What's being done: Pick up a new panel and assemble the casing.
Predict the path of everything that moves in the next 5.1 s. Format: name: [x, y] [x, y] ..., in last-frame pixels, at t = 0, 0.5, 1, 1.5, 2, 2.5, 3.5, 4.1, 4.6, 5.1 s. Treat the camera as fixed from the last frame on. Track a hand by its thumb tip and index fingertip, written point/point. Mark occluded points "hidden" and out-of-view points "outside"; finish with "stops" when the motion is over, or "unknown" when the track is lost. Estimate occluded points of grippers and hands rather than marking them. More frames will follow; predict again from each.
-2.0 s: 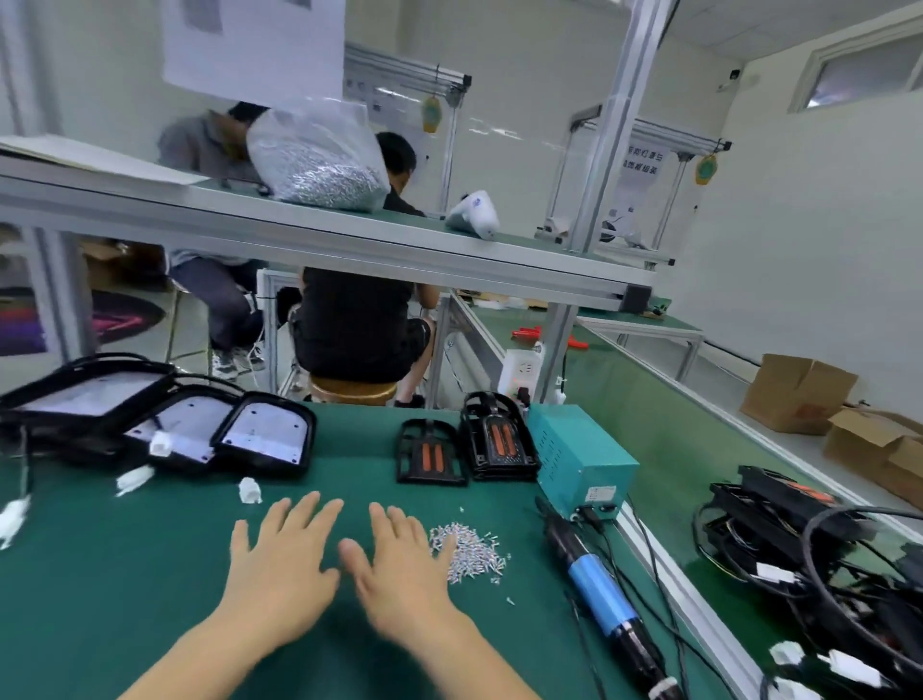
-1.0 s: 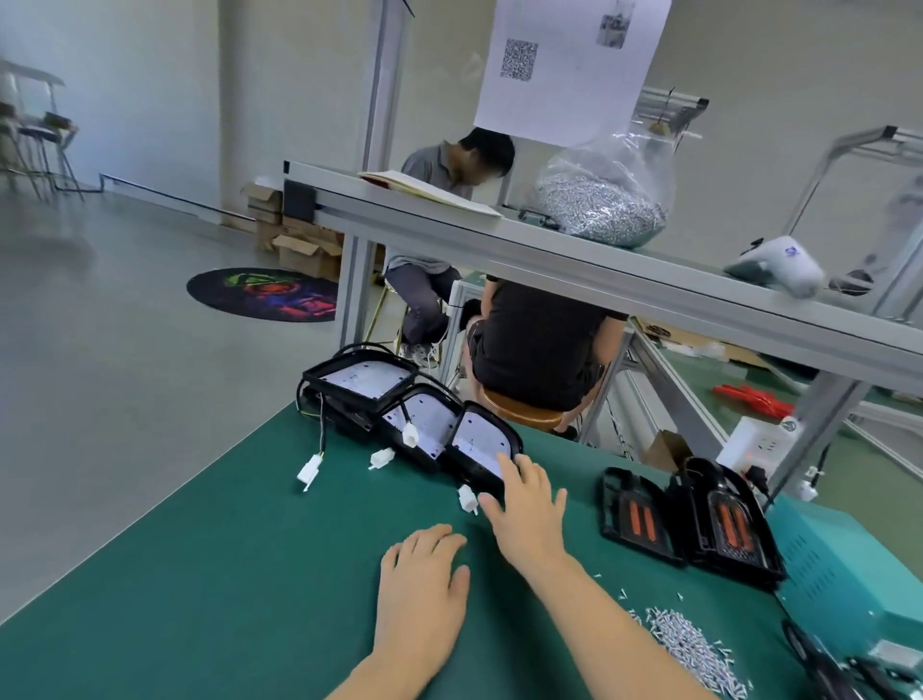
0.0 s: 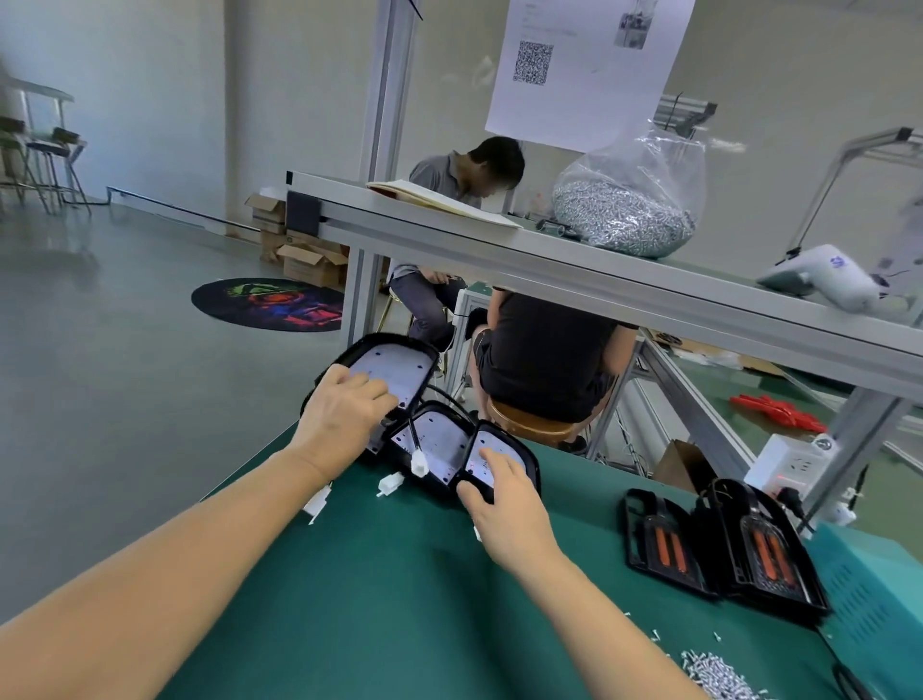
black lamp housing with white LED panel and cable: [384, 381] [493, 442] [537, 536] outside outside [510, 672] [517, 661] [522, 670] outside outside
black cover with two orange strips: [766, 547] [766, 547] [766, 547] [766, 547] [766, 547] [766, 547] [764, 540] [767, 501] outside outside
left hand: [339, 415]/[374, 416] [455, 530]/[505, 521] [399, 627]/[416, 595] [399, 672]/[360, 679] [438, 614]/[433, 611] [439, 591]/[435, 590] [437, 585]/[409, 574] [437, 586]/[422, 580] [449, 577]/[461, 594] [470, 585]/[482, 578]
right hand: [462, 475]/[481, 439] [510, 476]/[504, 451] [568, 570]/[549, 543] outside [545, 677]/[545, 674] [644, 597]/[631, 593] [727, 575]/[745, 569] [768, 543]/[771, 554] outside outside

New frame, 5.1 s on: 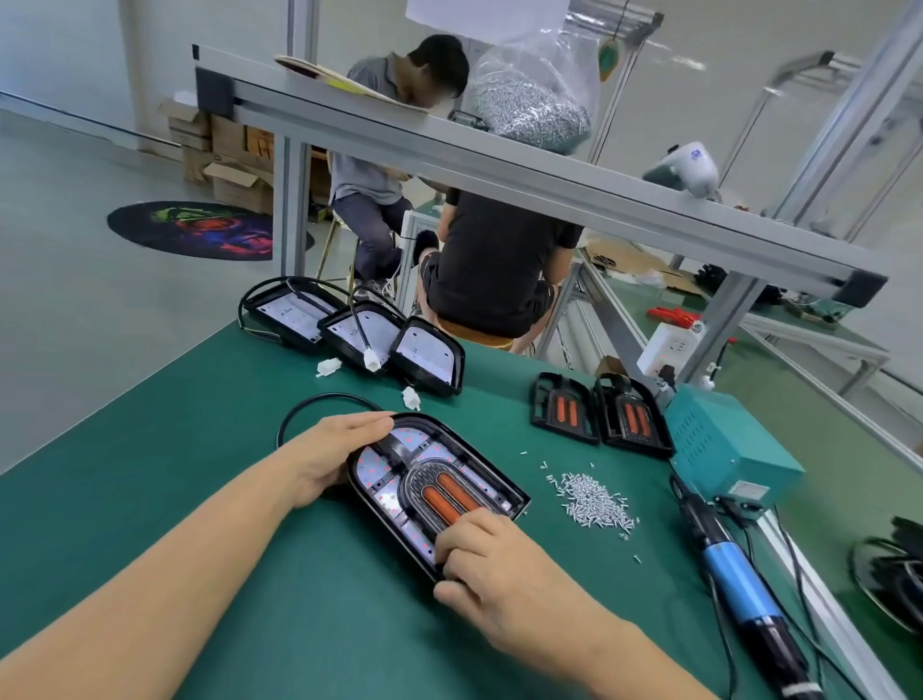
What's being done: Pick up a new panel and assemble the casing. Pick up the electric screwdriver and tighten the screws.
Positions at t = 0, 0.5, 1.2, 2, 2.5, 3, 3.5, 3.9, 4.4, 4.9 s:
black lamp housing with white LED panel and cable: [430, 494] [436, 517] [471, 515] stops
black cover with two orange strips: [440, 495] [467, 513] stops
blue and black electric screwdriver: [740, 582] [740, 582] [724, 556] [728, 563] [776, 522] [820, 437] [751, 382] [736, 380] [734, 391] [691, 392]
small silver screw: hidden hidden hidden hidden hidden hidden [520, 431] [514, 430] [515, 428] [491, 426]
left hand: [393, 425]/[404, 423] [394, 432]/[406, 428] [607, 490]/[621, 493] [611, 540]/[632, 539] [642, 493]/[664, 499] [556, 439]/[563, 435] [516, 440]/[523, 431] [511, 440]/[519, 430] [512, 438]/[520, 429] [477, 421]/[479, 398]
right hand: [433, 582]/[456, 578] [529, 549]/[518, 523] [707, 572]/[731, 559] [709, 570]/[735, 556] [735, 542]/[751, 533] [785, 376]/[816, 381] [724, 326]/[760, 334] [713, 326]/[747, 334] [710, 335]/[742, 342] [672, 347]/[703, 345]

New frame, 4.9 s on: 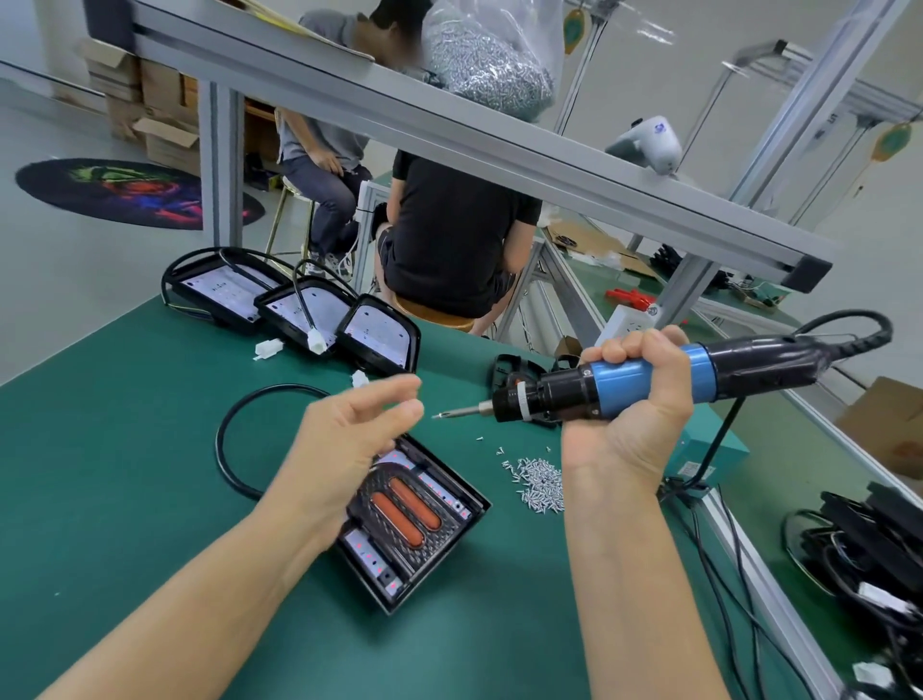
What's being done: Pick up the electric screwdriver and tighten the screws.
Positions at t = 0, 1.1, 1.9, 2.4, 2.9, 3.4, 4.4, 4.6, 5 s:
black lamp housing with white LED panel and cable: [399, 517] [401, 509] [405, 505] [406, 505] [401, 505] [399, 503] [419, 513] stops
blue and black electric screwdriver: [646, 381] [512, 372] [490, 366] [465, 351] [468, 358] [461, 367] [686, 490] [730, 514] [755, 529]
small silver screw: [438, 416] [366, 458] hidden hidden hidden hidden hidden hidden hidden
left hand: [423, 411]/[425, 386] [397, 488]/[345, 404] [401, 491]/[349, 413] [408, 491]/[350, 411] [400, 491]/[352, 420] [403, 489]/[355, 420] [465, 437]/[469, 420] [520, 454]/[538, 466] [507, 474]/[526, 481]
right hand: [627, 331]/[659, 330] [484, 340]/[511, 333] [458, 351]/[479, 311] [424, 347]/[445, 302] [427, 334]/[457, 330] [418, 360]/[442, 336] unknown

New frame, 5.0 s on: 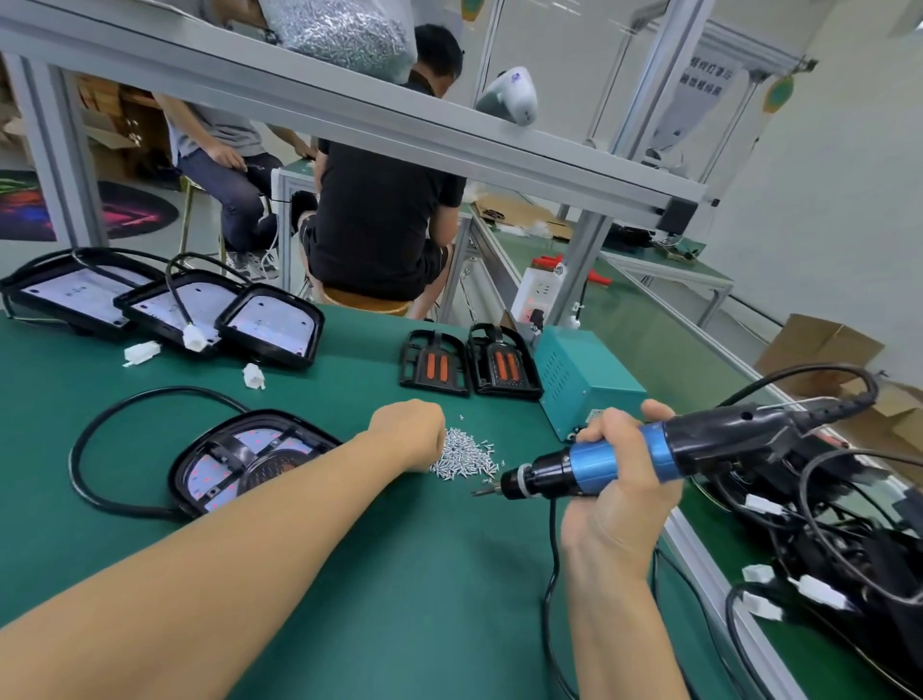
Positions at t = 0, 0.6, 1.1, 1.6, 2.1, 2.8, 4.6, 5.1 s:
blue and black electric screwdriver: [620, 460] [623, 464] [623, 459] [629, 440] [522, 399] [516, 401] [587, 497] [604, 493]
small silver screw: hidden hidden hidden [392, 435] [307, 448] [320, 449] hidden hidden
left hand: [415, 448]/[434, 452] [402, 442]/[419, 452] [404, 444]/[417, 451] [388, 450]/[392, 440] [303, 459]/[311, 456] [318, 459]/[325, 461] [400, 433]/[407, 436] [410, 458]/[422, 467]
right hand: [601, 411]/[643, 404] [602, 417]/[644, 406] [605, 412]/[646, 400] [608, 385]/[652, 380] [498, 342]/[537, 330] [490, 350]/[534, 332] [572, 446]/[612, 439] unknown

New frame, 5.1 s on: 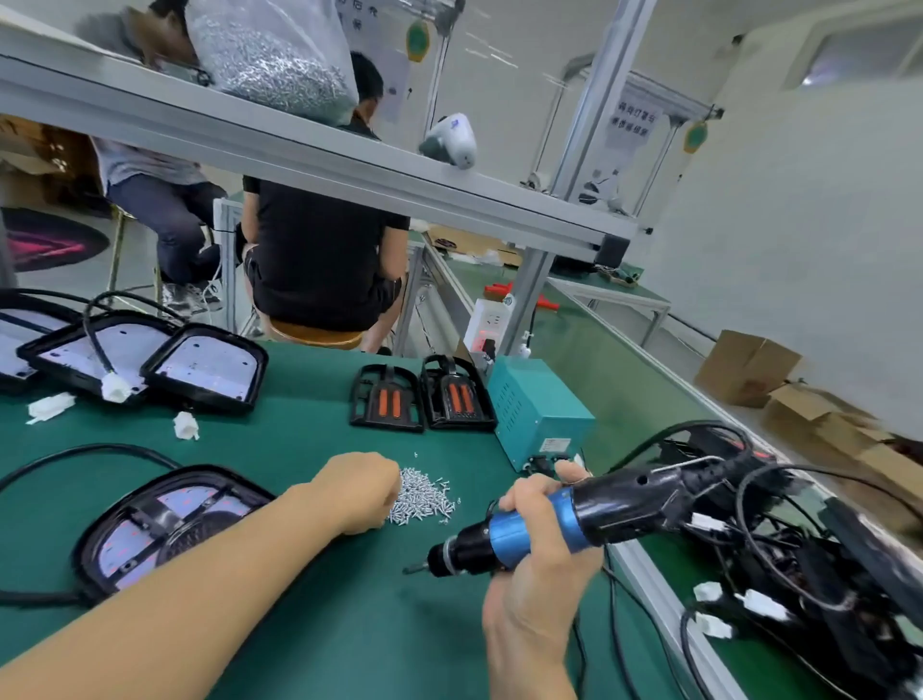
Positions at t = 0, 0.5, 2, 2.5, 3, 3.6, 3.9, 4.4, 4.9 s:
black lamp housing with white LED panel and cable: [180, 537] [180, 537] [180, 537] [158, 585] [147, 593] [173, 556] stops
blue and black electric screwdriver: [557, 533] [573, 527] [420, 486] [382, 513] [346, 540] [501, 507] [488, 497] [496, 489] [560, 475]
small silver screw: hidden [402, 473] [202, 556] hidden hidden hidden hidden hidden hidden
left hand: [363, 503]/[377, 511] [402, 467]/[398, 478] [192, 572]/[202, 566] [176, 587]/[183, 596] [180, 591]/[180, 605] [287, 482]/[288, 491] [355, 474]/[361, 485] [352, 480]/[361, 491] [344, 487]/[346, 499]

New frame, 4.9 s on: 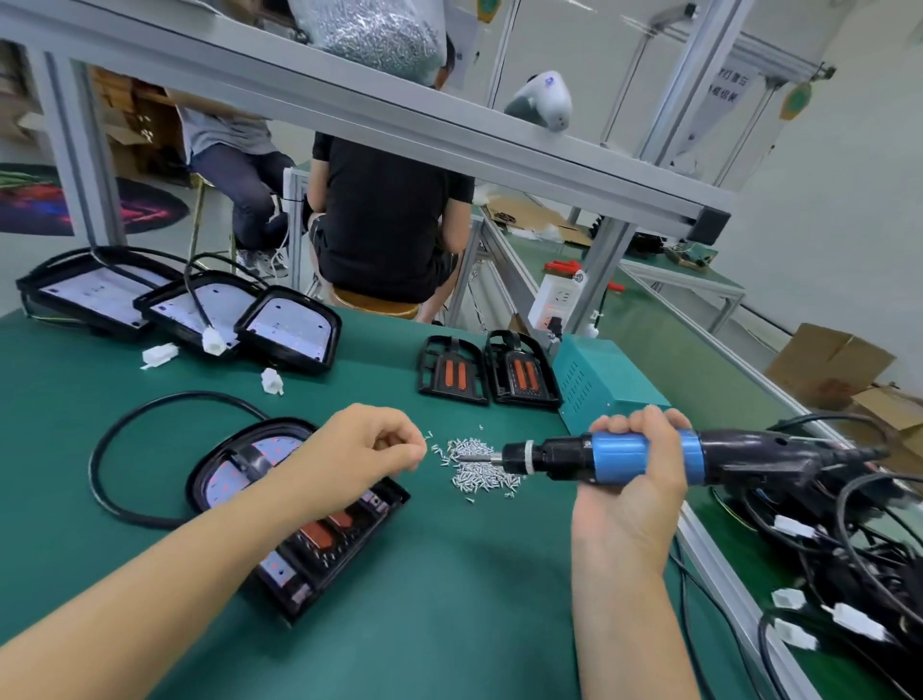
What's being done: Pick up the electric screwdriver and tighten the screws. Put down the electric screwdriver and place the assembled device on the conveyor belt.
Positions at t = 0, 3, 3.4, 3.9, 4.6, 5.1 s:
blue and black electric screwdriver: [645, 459] [513, 404] [573, 435] [585, 457] [596, 477] [590, 507]
left hand: [420, 452]/[423, 463] [267, 456]/[263, 478] [387, 536]/[404, 498] unknown
right hand: [638, 419]/[664, 429] [504, 362]/[534, 376] [514, 450]/[552, 433] unknown

